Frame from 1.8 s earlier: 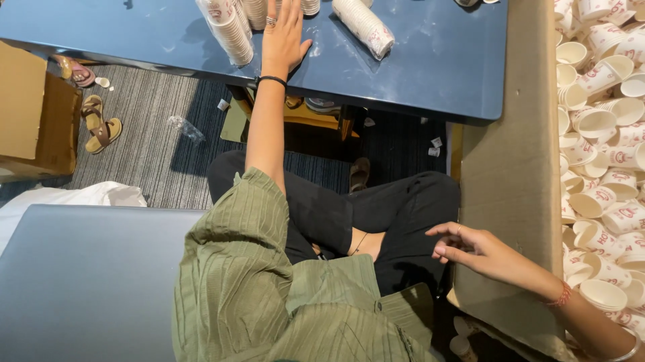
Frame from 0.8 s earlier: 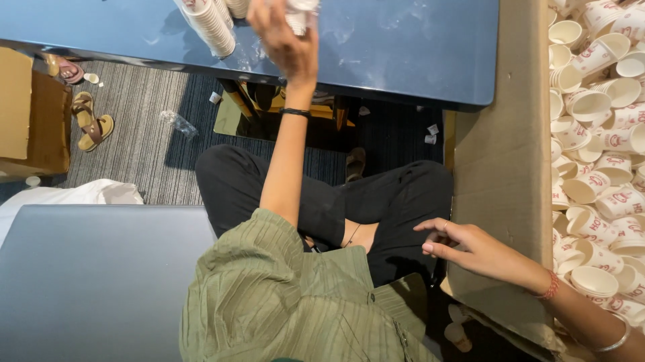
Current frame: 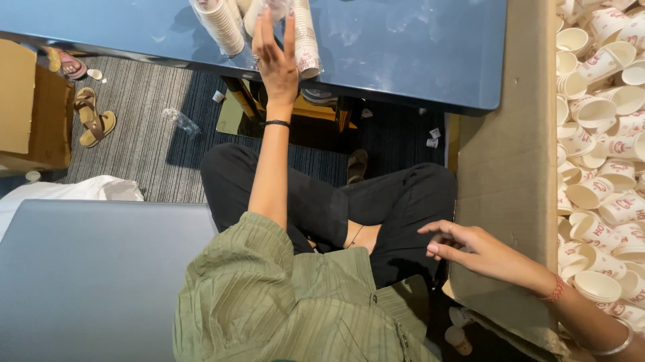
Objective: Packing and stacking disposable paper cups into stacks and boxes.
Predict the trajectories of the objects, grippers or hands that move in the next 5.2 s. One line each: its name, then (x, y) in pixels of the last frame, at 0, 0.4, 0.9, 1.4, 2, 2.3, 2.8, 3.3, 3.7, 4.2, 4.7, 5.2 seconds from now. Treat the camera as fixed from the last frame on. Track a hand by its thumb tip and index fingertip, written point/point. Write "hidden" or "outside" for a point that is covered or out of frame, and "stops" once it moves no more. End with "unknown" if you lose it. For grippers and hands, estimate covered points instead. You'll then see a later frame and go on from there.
plastic-wrapped sleeve of cups: (266, 15) (256, 19) (256, 26) (250, 19) (243, 12) (239, 14) (239, 9) outside stops
plastic-wrapped sleeve of cups: (305, 42) (306, 46) (308, 11) (276, 9) (275, 13) (268, 11) (265, 10) outside stops
plastic-wrapped sleeve of cups: (220, 23) (220, 23) (220, 23) (220, 23) (210, 14) (210, 16) (210, 9) outside stops
stack of nested paper cups: hidden hidden hidden hidden hidden hidden hidden hidden hidden (641, 154) (618, 146) (624, 138)
left hand: (272, 43)/(284, 13) (282, 28)/(300, 9) (323, 22)/outside outside (293, 13)/(210, 22) outside/(210, 2) (287, 7)/(210, 2) (423, 82)/(390, 34) (476, 243)/(461, 208) (468, 244)/(465, 216) stops
right hand: (434, 248)/(419, 231) (435, 249)/(422, 235) (434, 249)/(421, 235) (434, 249)/(418, 235) (435, 251)/(419, 235) (435, 250)/(419, 234) (451, 235)/(438, 220) outside (602, 161)/(634, 142) (626, 178)/(611, 178) (602, 170)/(614, 156) (600, 165)/(606, 138)

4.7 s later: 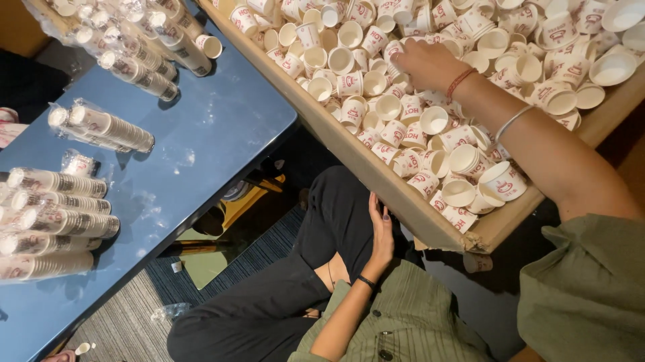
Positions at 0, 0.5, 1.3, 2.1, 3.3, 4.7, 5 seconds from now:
stack of nested paper cups: (396, 55) (392, 49) (370, 161) (382, 239) (375, 233) (380, 230) (377, 227)
left hand: (385, 215)/(372, 190) (386, 209)/(373, 187) (358, 218)/(383, 206) (368, 232)/(392, 211) (358, 231)/(382, 200) stops
right hand: (406, 77)/(402, 62) (401, 76)/(384, 59) (374, 143)/(359, 140) (379, 230)/(372, 228) (369, 224)/(362, 222) (374, 221)/(367, 221) (373, 218)/(364, 216)

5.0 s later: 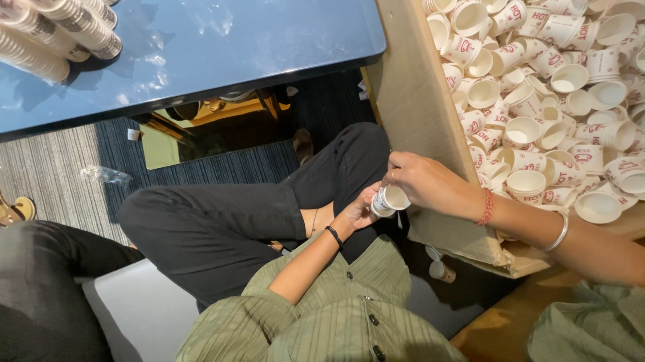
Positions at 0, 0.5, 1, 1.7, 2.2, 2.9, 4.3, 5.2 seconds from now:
short stack of paper cups: (523, 132) (523, 132) (523, 132) (523, 132) (523, 132) (523, 132) (405, 204) (395, 199)
right hand: (396, 191)/(388, 184) (392, 189)/(387, 185) (394, 198)/(387, 191) (396, 199)/(390, 198) (396, 196)/(388, 192) (399, 178)/(395, 167) (405, 195)/(400, 187) (394, 191)/(392, 182)

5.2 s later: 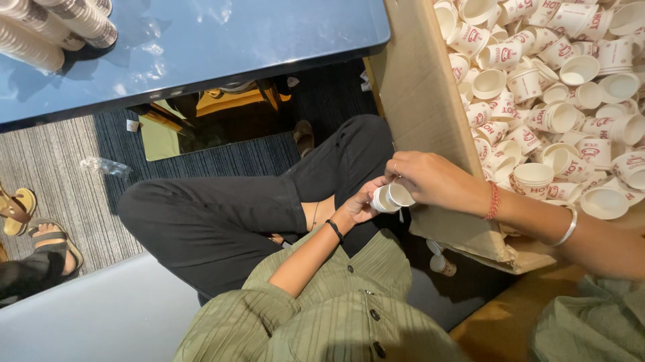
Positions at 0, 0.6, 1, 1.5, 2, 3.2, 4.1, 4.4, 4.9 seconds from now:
white paper cup with red print: (469, 39) (469, 39) (469, 39) (479, 42) (486, 55) (494, 46) stops
short stack of paper cups: hidden hidden hidden hidden hidden (409, 201) (398, 194) (400, 198) hidden
left hand: (370, 192)/(398, 177) (370, 193)/(393, 182) (371, 193)/(392, 185) (372, 194)/(393, 185) (370, 193)/(392, 185) (368, 190)/(389, 182) stops
right hand: (396, 187)/(394, 177) (404, 161)/(399, 150) (466, 82)/(476, 60) (479, 65)/(469, 55) (498, 62)/(494, 42) (412, 190)/(410, 183) (397, 186)/(395, 179) (400, 188)/(396, 182) (398, 192)/(393, 186)

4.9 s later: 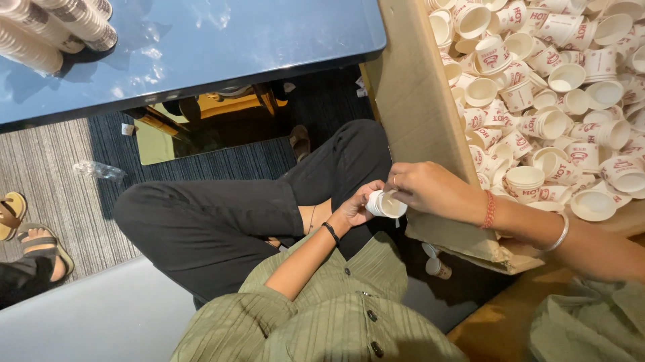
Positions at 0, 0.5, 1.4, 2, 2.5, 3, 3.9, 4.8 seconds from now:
stack of nested paper cups: (384, 204) (391, 205) (397, 175) (427, 156) (522, 86) (495, 103) (490, 104) (494, 98)
short stack of paper cups: hidden hidden hidden hidden (558, 27) (561, 95) (530, 95) hidden
left hand: (366, 194)/(384, 188) (376, 217)/(396, 194) (395, 198)/(398, 155) (422, 196)/(417, 134) (513, 110)/(538, 59) (475, 129)/(515, 84) (469, 132)/(516, 77) (473, 128)/(509, 79)
right hand: (396, 197)/(392, 191) (501, 100)/(504, 84) (442, 136)/(429, 123) (528, 53)/(522, 44) (588, 25)/(578, 11) (596, 71)/(600, 53) (541, 72)/(539, 67) (508, 125)/(515, 102)

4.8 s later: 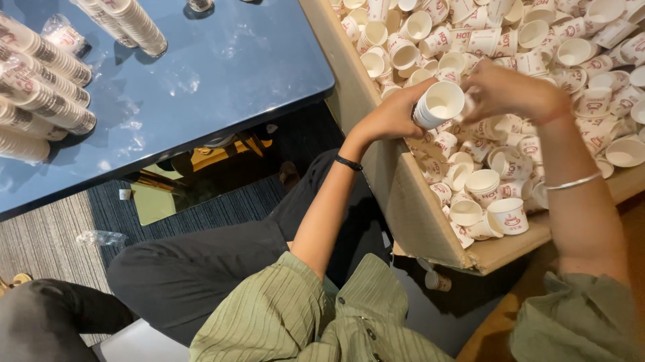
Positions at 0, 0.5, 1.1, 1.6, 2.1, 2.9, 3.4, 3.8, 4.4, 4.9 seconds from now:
white paper cup with red print: (468, 105) (449, 92) hidden hidden hidden hidden hidden hidden hidden hidden
white paper cup with red print: hidden hidden hidden (530, 40) (478, 101) (455, 102) hidden hidden hidden hidden
white paper cup with red print: hidden hidden hidden hidden hidden hidden hidden (490, 49) (461, 96) hidden
right hand: (462, 125)/(465, 102) (454, 118)/(437, 73) (471, 96)/(471, 94) (544, 31)/(547, 22) (493, 68)/(486, 65) (474, 54)/(465, 54) (462, 89)/(453, 78) (523, 49)/(521, 49) (503, 60)/(492, 51) (502, 84)/(502, 76)

